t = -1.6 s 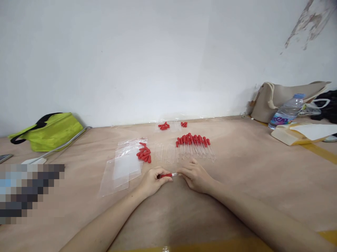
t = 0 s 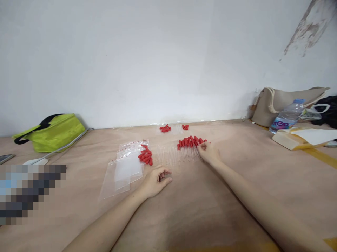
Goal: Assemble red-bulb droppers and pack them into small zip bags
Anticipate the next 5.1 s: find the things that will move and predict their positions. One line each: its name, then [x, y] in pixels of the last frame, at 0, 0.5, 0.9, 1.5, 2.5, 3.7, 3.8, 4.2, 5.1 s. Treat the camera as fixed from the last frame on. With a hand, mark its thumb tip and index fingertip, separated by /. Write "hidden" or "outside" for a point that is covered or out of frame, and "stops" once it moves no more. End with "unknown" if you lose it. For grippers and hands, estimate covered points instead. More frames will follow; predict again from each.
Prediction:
red rubber bulb: [144, 146] [144, 146] [143, 147] [144, 145] [168, 171] [169, 177] [169, 177] [168, 176] [175, 148]
clear glass dropper tube: hidden hidden hidden hidden [180, 164] [180, 175] [180, 175] [179, 175] [178, 156]
left hand: [170, 179]/[171, 175] [171, 179]/[172, 175] [147, 149]/[149, 150] [144, 148]/[147, 148] [172, 174]/[169, 171] [174, 178]/[175, 179] [174, 179]/[175, 179] [173, 177]/[174, 178] [171, 176]/[171, 177]
right hand: [199, 146]/[199, 148] [181, 152]/[183, 153] [178, 155]/[179, 154] [178, 156]/[180, 157] [185, 167]/[181, 168] [185, 174]/[181, 176] [184, 175]/[181, 177] [181, 173]/[179, 176] [178, 151]/[182, 154]

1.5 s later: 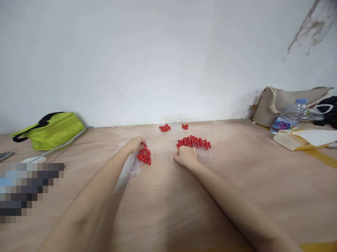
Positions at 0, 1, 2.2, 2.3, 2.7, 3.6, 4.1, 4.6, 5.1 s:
red rubber bulb: [143, 144] [167, 171] [167, 177] [168, 177] [167, 176] [174, 147] [176, 147] [175, 146] hidden
clear glass dropper tube: hidden [179, 164] [179, 175] [179, 175] [178, 175] [177, 156] hidden hidden hidden
red rubber bulb: hidden hidden hidden hidden hidden hidden hidden [144, 149] [157, 151]
left hand: [143, 147]/[146, 147] [171, 173]/[167, 170] [172, 178]/[173, 179] [172, 179]/[173, 179] [172, 177]/[173, 177] [170, 176]/[170, 177] [171, 176]/[171, 178] [146, 146]/[142, 147] [157, 146]/[155, 150]
right hand: [177, 155]/[179, 156] [184, 167]/[180, 168] [183, 174]/[180, 176] [183, 175]/[180, 177] [179, 173]/[178, 176] [177, 151]/[181, 154] [175, 154]/[178, 153] [175, 153]/[177, 156] [189, 154]/[188, 155]

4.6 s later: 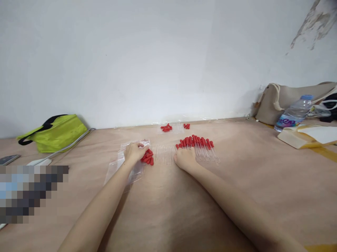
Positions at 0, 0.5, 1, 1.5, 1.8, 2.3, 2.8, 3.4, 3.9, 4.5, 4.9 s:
red rubber bulb: [146, 150] [159, 151] [170, 169] [170, 171] [169, 173] [169, 177] [169, 175] [178, 147] [178, 147] hidden hidden
clear glass dropper tube: hidden [189, 155] [180, 168] [179, 169] [180, 171] [181, 174] [180, 174] [183, 156] hidden hidden hidden
left hand: [148, 147]/[144, 148] [159, 147]/[157, 150] [174, 173]/[171, 170] [174, 175]/[174, 172] [174, 175]/[176, 175] [175, 178]/[175, 179] [174, 176]/[176, 176] [173, 176]/[175, 179] [174, 178]/[176, 181] [144, 151]/[143, 152] [151, 150]/[148, 148]
right hand: [177, 154]/[180, 156] [192, 154]/[191, 155] [186, 172]/[180, 171] [186, 172]/[181, 172] [187, 171]/[182, 173] [188, 172]/[182, 174] [182, 174]/[179, 175] [182, 147]/[185, 153] [178, 150]/[182, 153] [176, 154]/[180, 156] [181, 157]/[183, 160]

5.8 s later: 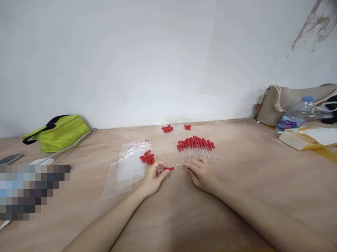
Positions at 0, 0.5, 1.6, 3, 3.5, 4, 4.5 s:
red rubber bulb: [169, 169] [169, 168] [168, 175] [168, 177] [167, 178] [170, 172] [184, 142]
clear glass dropper tube: [182, 165] [180, 169] [180, 173] [181, 175] [179, 176] [178, 174] [188, 152]
left hand: [170, 170]/[166, 169] [170, 171]/[172, 166] [174, 177]/[173, 177] [173, 179]/[174, 179] [174, 180]/[174, 182] [172, 175]/[175, 170] [168, 173]/[168, 174]
right hand: [188, 169]/[182, 167] [187, 172]/[181, 169] [187, 173]/[178, 172] [183, 174]/[182, 177] [182, 175]/[181, 179] [179, 176]/[180, 178] [187, 146]/[189, 152]

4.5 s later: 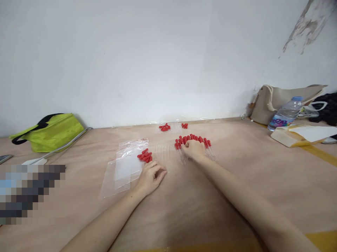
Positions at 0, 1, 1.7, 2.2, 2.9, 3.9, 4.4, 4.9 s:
red rubber bulb: [145, 150] [144, 148] [165, 161] [165, 166] [166, 173] [166, 171] [172, 143] [172, 145]
clear glass dropper tube: hidden hidden [181, 157] [175, 165] [177, 170] [175, 172] [175, 152] hidden
left hand: [165, 171]/[166, 172] [146, 148]/[142, 150] [165, 162]/[166, 160] [167, 168]/[169, 168] [170, 174]/[172, 176] [169, 173]/[170, 173] [166, 171]/[167, 173] [168, 174]/[165, 175]
right hand: [184, 145]/[186, 150] [174, 152]/[176, 154] [183, 159]/[178, 158] [180, 167]/[175, 166] [180, 169]/[175, 170] [176, 173]/[175, 174] [177, 151]/[178, 154] [173, 149]/[176, 150]

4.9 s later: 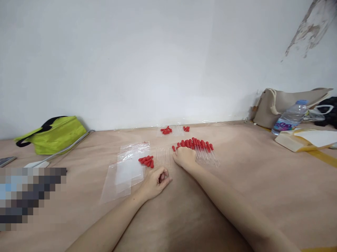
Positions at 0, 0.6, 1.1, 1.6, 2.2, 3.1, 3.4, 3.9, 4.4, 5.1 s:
red rubber bulb: hidden [142, 160] [153, 152] [172, 171] [171, 173] [171, 182] [171, 182] [182, 150] [176, 147] hidden
clear glass dropper tube: hidden hidden [184, 158] [182, 169] [181, 173] [182, 180] [182, 182] [185, 159] hidden hidden
left hand: [170, 179]/[167, 180] [144, 158]/[143, 160] [151, 157]/[150, 157] [172, 174]/[175, 171] [173, 174]/[175, 175] [176, 183]/[177, 185] [176, 182]/[177, 185] [170, 176]/[169, 176] [172, 180]/[168, 183] [147, 157]/[147, 159]
right hand: [175, 152]/[178, 154] [167, 154]/[170, 153] [187, 159]/[187, 162] [187, 173]/[183, 172] [185, 176]/[182, 176] [186, 179]/[182, 182] [183, 179]/[180, 181] [183, 155]/[185, 160] [176, 152]/[180, 154] [170, 155]/[170, 158]

